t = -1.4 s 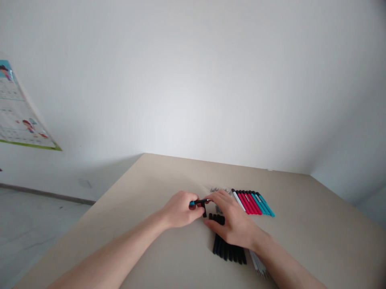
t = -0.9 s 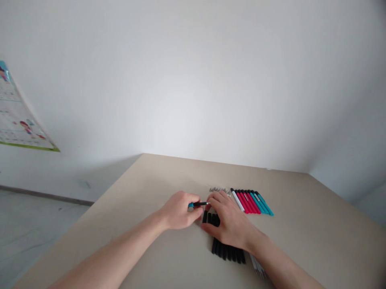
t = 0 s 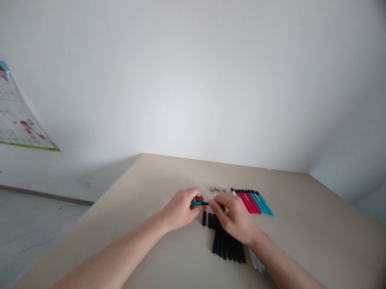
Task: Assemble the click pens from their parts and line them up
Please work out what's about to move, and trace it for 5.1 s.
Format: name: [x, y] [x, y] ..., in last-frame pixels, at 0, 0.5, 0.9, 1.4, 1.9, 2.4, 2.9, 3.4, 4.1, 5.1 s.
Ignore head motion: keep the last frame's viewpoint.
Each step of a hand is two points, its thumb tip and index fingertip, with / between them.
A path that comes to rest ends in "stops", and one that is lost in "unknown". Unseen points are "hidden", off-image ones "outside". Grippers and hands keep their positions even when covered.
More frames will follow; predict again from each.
teal pen barrel with black clicker: [194, 204] [197, 204] [199, 203] [201, 203] [206, 200] [203, 205] [201, 191] [211, 215] [208, 198] [204, 198]
black lower pen tube: [205, 204] [208, 204] [209, 207] [209, 204] [212, 200] [209, 205] [213, 205] [216, 220] [217, 201] [211, 198]
left hand: [205, 207]/[202, 206] [205, 204]/[204, 215] [204, 205]/[203, 216] [209, 207]/[206, 206] [203, 200]/[203, 204] [196, 208]/[197, 213] [205, 196]/[208, 201] [211, 211]/[207, 211] [207, 199]/[205, 198] [207, 200]/[207, 201]
right hand: [210, 200]/[219, 216] [210, 200]/[219, 217] [211, 201]/[223, 217] [212, 203]/[217, 218] [216, 197]/[225, 212] [214, 200]/[223, 216] [209, 203]/[208, 222] [213, 229]/[222, 232] [214, 201]/[215, 208] [214, 194]/[218, 209]

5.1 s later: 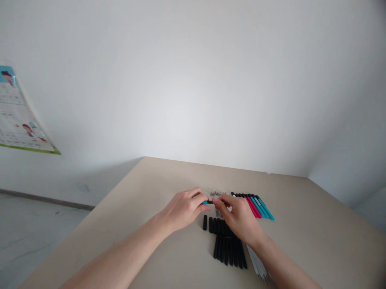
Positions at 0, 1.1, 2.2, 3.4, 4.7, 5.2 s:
black lower pen tube: [211, 202] [218, 198] [211, 236] [210, 246] stops
white ink refill: hidden [203, 199] hidden [207, 212] [212, 215] [213, 202]
left hand: [208, 204]/[208, 205] [201, 200]/[197, 209] [199, 210]/[196, 219] [208, 214]/[204, 220] [207, 215]/[202, 224] [197, 201]/[197, 212]
right hand: [215, 198]/[219, 214] [223, 198]/[219, 197] [216, 235]/[214, 238] [211, 210]/[210, 217] [225, 215]/[221, 214] [227, 203]/[227, 207]

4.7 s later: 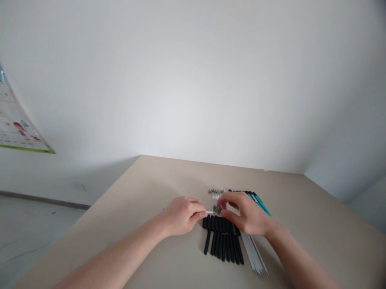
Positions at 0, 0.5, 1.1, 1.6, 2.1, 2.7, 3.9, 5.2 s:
teal pen barrel with black clicker: hidden hidden hidden hidden [188, 204] [207, 195] [264, 204] [264, 204]
white ink refill: [210, 212] [211, 200] [241, 212] [264, 250] hidden hidden hidden hidden
left hand: [205, 212]/[199, 221] [195, 199]/[194, 209] [189, 197]/[200, 201] [190, 199]/[199, 204] [185, 190]/[190, 182] [203, 193]/[203, 197] [203, 198]/[200, 197] [208, 205]/[207, 207]
right hand: [222, 212]/[218, 211] [224, 200]/[224, 204] [244, 213]/[249, 223] [261, 233]/[265, 245] [214, 210]/[214, 207] [219, 193]/[218, 195] [262, 184]/[260, 187] [207, 201]/[205, 203]

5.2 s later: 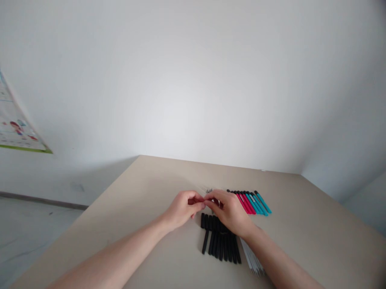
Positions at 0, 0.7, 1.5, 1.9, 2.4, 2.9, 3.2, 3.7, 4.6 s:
teal pen barrel with black clicker: [264, 203] hidden hidden [263, 202] [262, 203] [240, 194] [220, 186] [208, 197] [264, 204]
left hand: [207, 204]/[205, 207] [204, 203]/[205, 200] [203, 203]/[204, 202] [204, 204]/[204, 204] [204, 207]/[205, 209] [204, 207]/[205, 208] [202, 205]/[200, 182] [199, 199]/[202, 202] [195, 196]/[198, 195]
right hand: [206, 201]/[203, 203] [231, 193]/[230, 197] [245, 186]/[241, 188] [263, 196]/[263, 198] [264, 198]/[263, 198] unknown

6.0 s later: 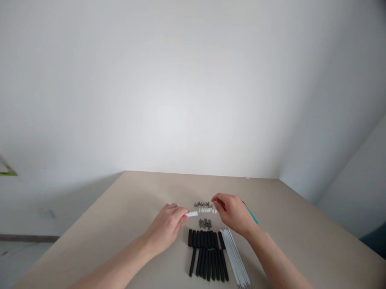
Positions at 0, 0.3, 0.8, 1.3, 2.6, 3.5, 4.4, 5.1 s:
small white click part: [215, 211] [216, 210] [210, 202] [197, 208] hidden hidden hidden hidden
white ink refill: hidden hidden hidden hidden hidden hidden [232, 235] [195, 220]
left hand: [187, 216]/[189, 222] [185, 215]/[187, 224] [187, 218]/[189, 223] [187, 217]/[187, 227] [187, 216]/[190, 223] [188, 219]/[189, 229] [190, 223]/[193, 224] [189, 218]/[185, 231]
right hand: [215, 204]/[211, 208] [219, 211]/[217, 210] [212, 201]/[212, 205] [200, 209]/[195, 210] [215, 213]/[212, 216] [237, 234]/[239, 234] [229, 219]/[227, 220] [201, 219]/[201, 223]

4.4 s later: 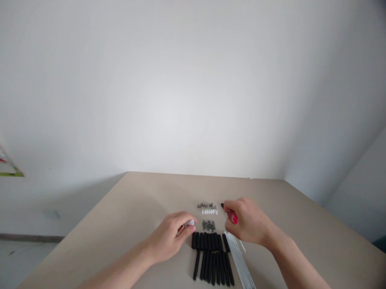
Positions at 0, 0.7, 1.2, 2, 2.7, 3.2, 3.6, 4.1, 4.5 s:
white ink refill: [238, 239] [199, 222] [195, 221] [194, 222] [191, 217] [192, 218] [192, 219] [194, 219] [191, 222]
small metal spring: hidden hidden hidden hidden hidden [215, 226] [208, 214] [202, 217] [194, 222]
left hand: [195, 226]/[197, 227] [193, 221]/[189, 234] [192, 222]/[190, 233] [193, 225]/[193, 234] [185, 219]/[183, 233] [185, 220]/[182, 234] [186, 221]/[183, 234] [188, 221]/[182, 236] [188, 223]/[184, 237]
right hand: [234, 222]/[232, 223] [206, 222]/[206, 226] [203, 218]/[205, 226] [200, 216]/[210, 233] [219, 221]/[212, 220] [219, 224]/[216, 225] [211, 212]/[209, 215] [207, 215]/[205, 220] [197, 221]/[196, 227]

